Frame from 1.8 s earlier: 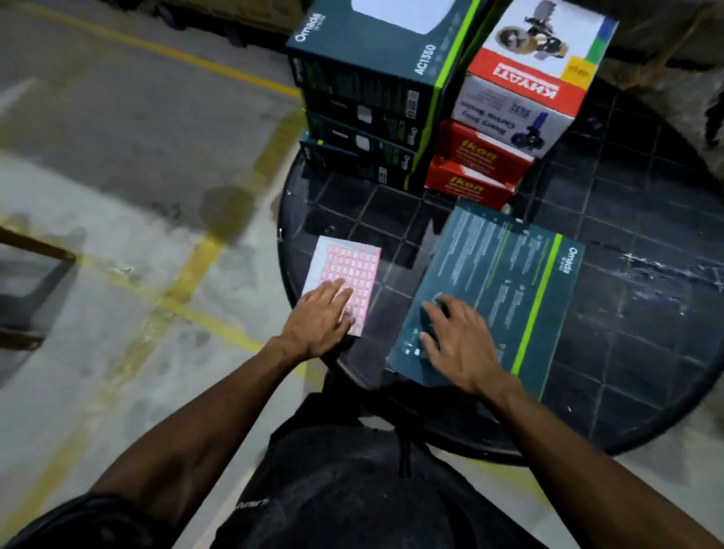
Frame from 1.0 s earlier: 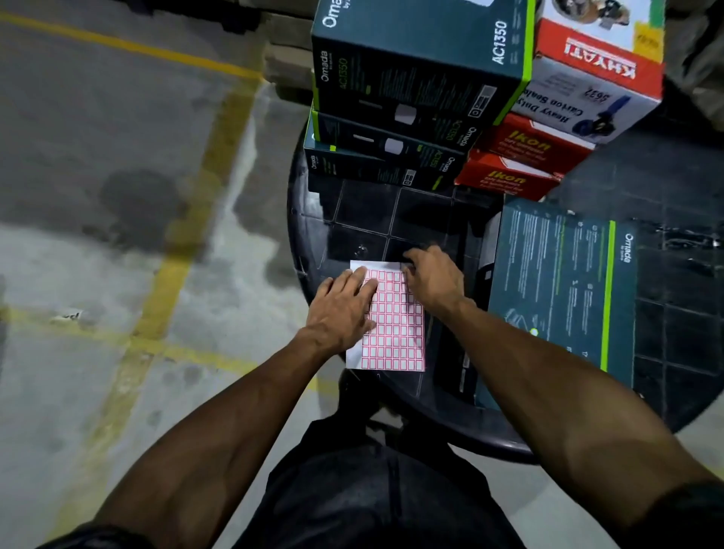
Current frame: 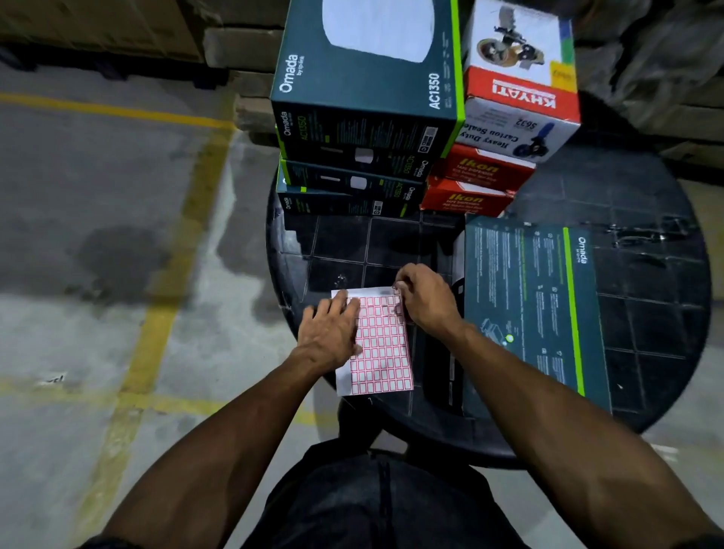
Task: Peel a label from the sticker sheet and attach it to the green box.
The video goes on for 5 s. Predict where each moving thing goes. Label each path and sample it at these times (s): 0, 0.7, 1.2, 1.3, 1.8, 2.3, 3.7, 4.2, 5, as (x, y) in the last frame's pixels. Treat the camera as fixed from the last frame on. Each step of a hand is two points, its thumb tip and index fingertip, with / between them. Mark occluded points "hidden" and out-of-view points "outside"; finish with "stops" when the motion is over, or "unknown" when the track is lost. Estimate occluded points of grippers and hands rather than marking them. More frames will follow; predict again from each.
small red-and-white label: (398, 293) hidden hidden hidden (541, 427) (535, 430) (532, 427) (530, 423) (530, 422)
left hand: (363, 345)/(354, 292) (378, 343)/(364, 306) (502, 427)/(498, 380) (500, 421)/(500, 379) (497, 417)/(500, 381) (492, 423)/(498, 381) (487, 430)/(498, 394) stops
right hand: (399, 280)/(398, 286) (526, 376)/(525, 356) (559, 429)/(563, 393) (559, 432)/(560, 406) (539, 430)/(546, 430) (534, 427)/(545, 435) (532, 423)/(545, 427) (555, 431)/(545, 422) (545, 448)/(535, 419)

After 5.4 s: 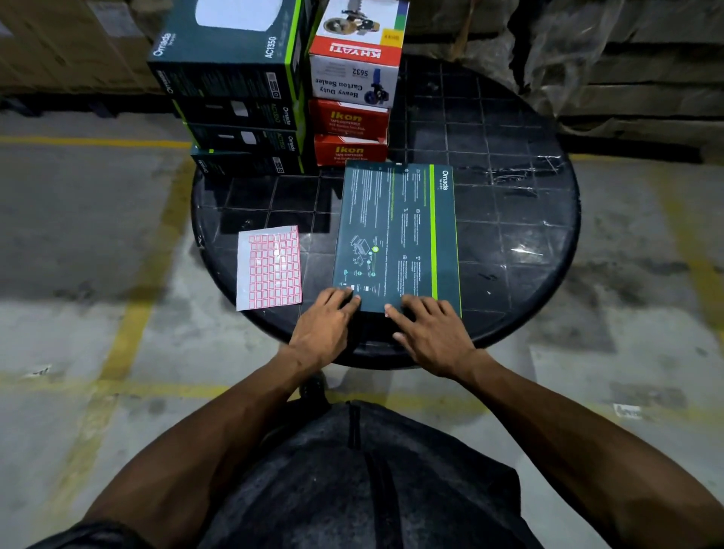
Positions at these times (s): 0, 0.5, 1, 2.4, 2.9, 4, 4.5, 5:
left hand: (344, 320)/(358, 287) (344, 319)/(357, 287) (343, 319)/(358, 286) (394, 311)/(374, 279) (384, 317)/(371, 279) (397, 315)/(373, 280) (390, 315)/(378, 273) (392, 302)/(360, 260)
right hand: (397, 333)/(393, 306) (394, 321)/(392, 308) (386, 310)/(397, 307) (428, 333)/(421, 308) (425, 328)/(422, 308) (427, 334)/(421, 312) stops

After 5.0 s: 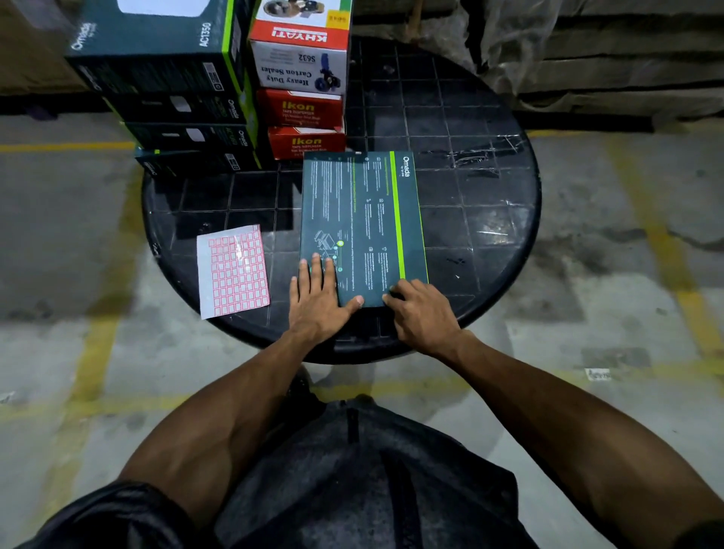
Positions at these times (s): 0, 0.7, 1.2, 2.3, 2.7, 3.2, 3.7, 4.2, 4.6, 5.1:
green Omada box: (362, 226) (362, 226) (362, 227) (363, 223) (365, 204) (421, 187) (472, 152) (476, 144) (485, 132) (499, 105)
left hand: (361, 295)/(325, 255) (341, 286)/(325, 255) (320, 305)/(302, 268) (312, 206)/(229, 135) (328, 243)/(271, 202) (373, 201)/(337, 156) (446, 146)/(421, 116) (459, 215)/(439, 183) (457, 167)/(446, 159) (480, 120)/(461, 108)
right hand: (401, 326)/(391, 305) (401, 323)/(391, 305) (398, 308)/(418, 269) (414, 200)/(480, 139) (386, 253)/(431, 222) (434, 229)/(493, 214) (506, 158)/(534, 142) (507, 211)/(515, 184) (521, 192)/(527, 175) (544, 135)/(549, 123)

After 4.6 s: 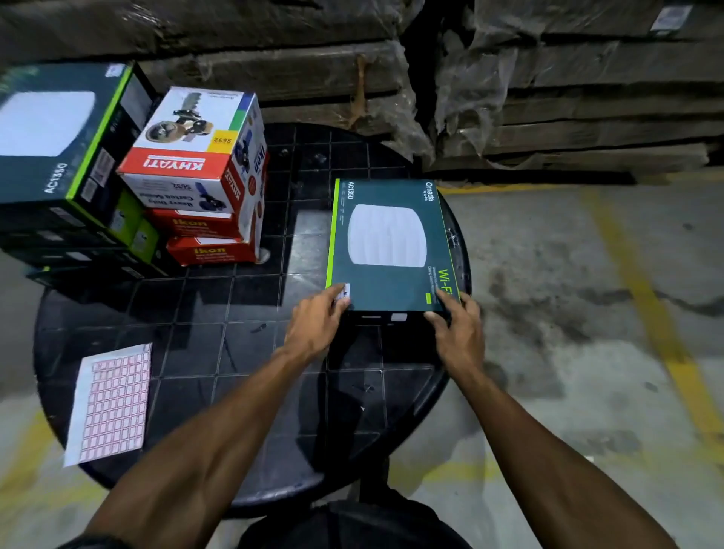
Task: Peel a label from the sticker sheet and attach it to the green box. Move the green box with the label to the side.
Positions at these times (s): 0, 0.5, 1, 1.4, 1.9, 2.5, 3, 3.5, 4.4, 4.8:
green Omada box: (389, 247) (395, 226) (394, 249) (392, 247) (393, 246) (395, 250) (407, 239) stops
green Omada box: (54, 141) (54, 141) (54, 141) (54, 141) (54, 141) (54, 141) (54, 141) (54, 141) (85, 148) (111, 151)
left hand: (346, 296)/(341, 281) (357, 257)/(344, 237) (359, 335)/(351, 297) (392, 336)/(397, 288) (387, 331)/(388, 308) (352, 324)/(348, 290) (356, 315)/(354, 288) (277, 338)/(274, 308) outside outside
right hand: (428, 315)/(437, 294) (440, 263)/(449, 246) (430, 330)/(439, 300) (425, 326)/(426, 286) (430, 326)/(426, 282) (427, 331)/(426, 291) (435, 322)/(431, 280) (348, 332)/(351, 309) (22, 114)/(52, 78) (47, 132)/(91, 114)

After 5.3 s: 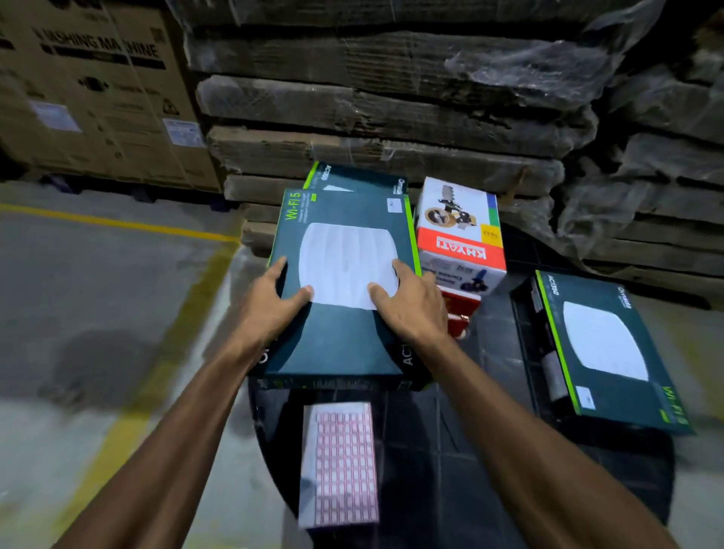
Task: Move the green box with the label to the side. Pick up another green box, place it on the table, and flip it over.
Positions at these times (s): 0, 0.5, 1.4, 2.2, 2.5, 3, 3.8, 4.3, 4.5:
green Omada box: (345, 283) (404, 426) (478, 464) (519, 461) (545, 422) (538, 419) (531, 469) (490, 438) (477, 436)
left hand: (316, 289)/(284, 259) (388, 490)/(341, 436) outside/(434, 500) (487, 520)/(463, 445) (531, 466)/(511, 384) (514, 447)/(506, 378) (512, 416)/(489, 351) (453, 473)/(444, 415) (447, 466)/(434, 413)
right hand: (375, 281)/(398, 258) (466, 466)/(478, 414) outside/(541, 512) outside/(655, 498) (644, 500)/(697, 444) (644, 479)/(690, 434) (630, 454)/outside (532, 493)/(566, 446) (520, 496)/(549, 438)

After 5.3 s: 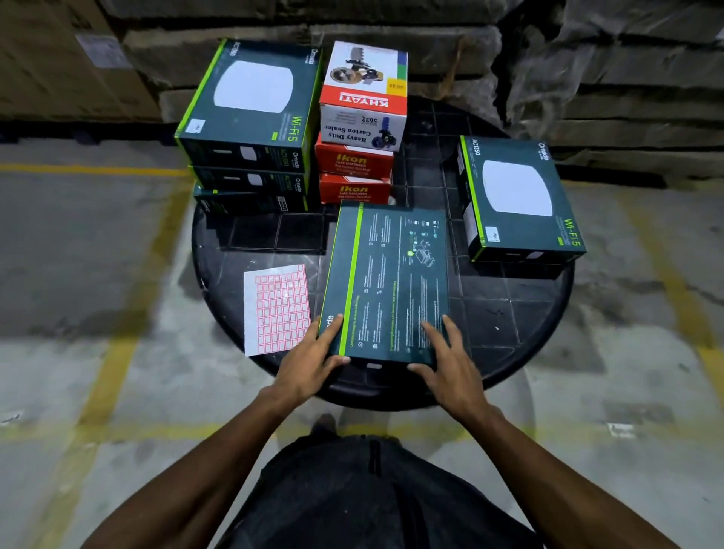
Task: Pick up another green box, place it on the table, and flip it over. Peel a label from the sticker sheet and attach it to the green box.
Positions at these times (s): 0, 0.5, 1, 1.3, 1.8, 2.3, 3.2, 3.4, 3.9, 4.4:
green Omada box: (387, 283) (395, 256) (399, 240) (393, 253) (387, 284) (389, 269) stops
left hand: (348, 356)/(338, 312) (354, 270)/(339, 244) (359, 213)/(343, 203) (356, 275)/(342, 260) (351, 352)/(343, 321) (323, 345)/(317, 334) (251, 296)/(247, 274) stops
right hand: (410, 363)/(423, 322) (439, 285)/(453, 268) (440, 243)/(461, 221) (424, 299)/(445, 281) (411, 362)/(422, 321) (410, 349)/(416, 332) (264, 277)/(267, 268) (258, 279)/(260, 266) (254, 274)/(258, 278) (261, 279)/(258, 272)

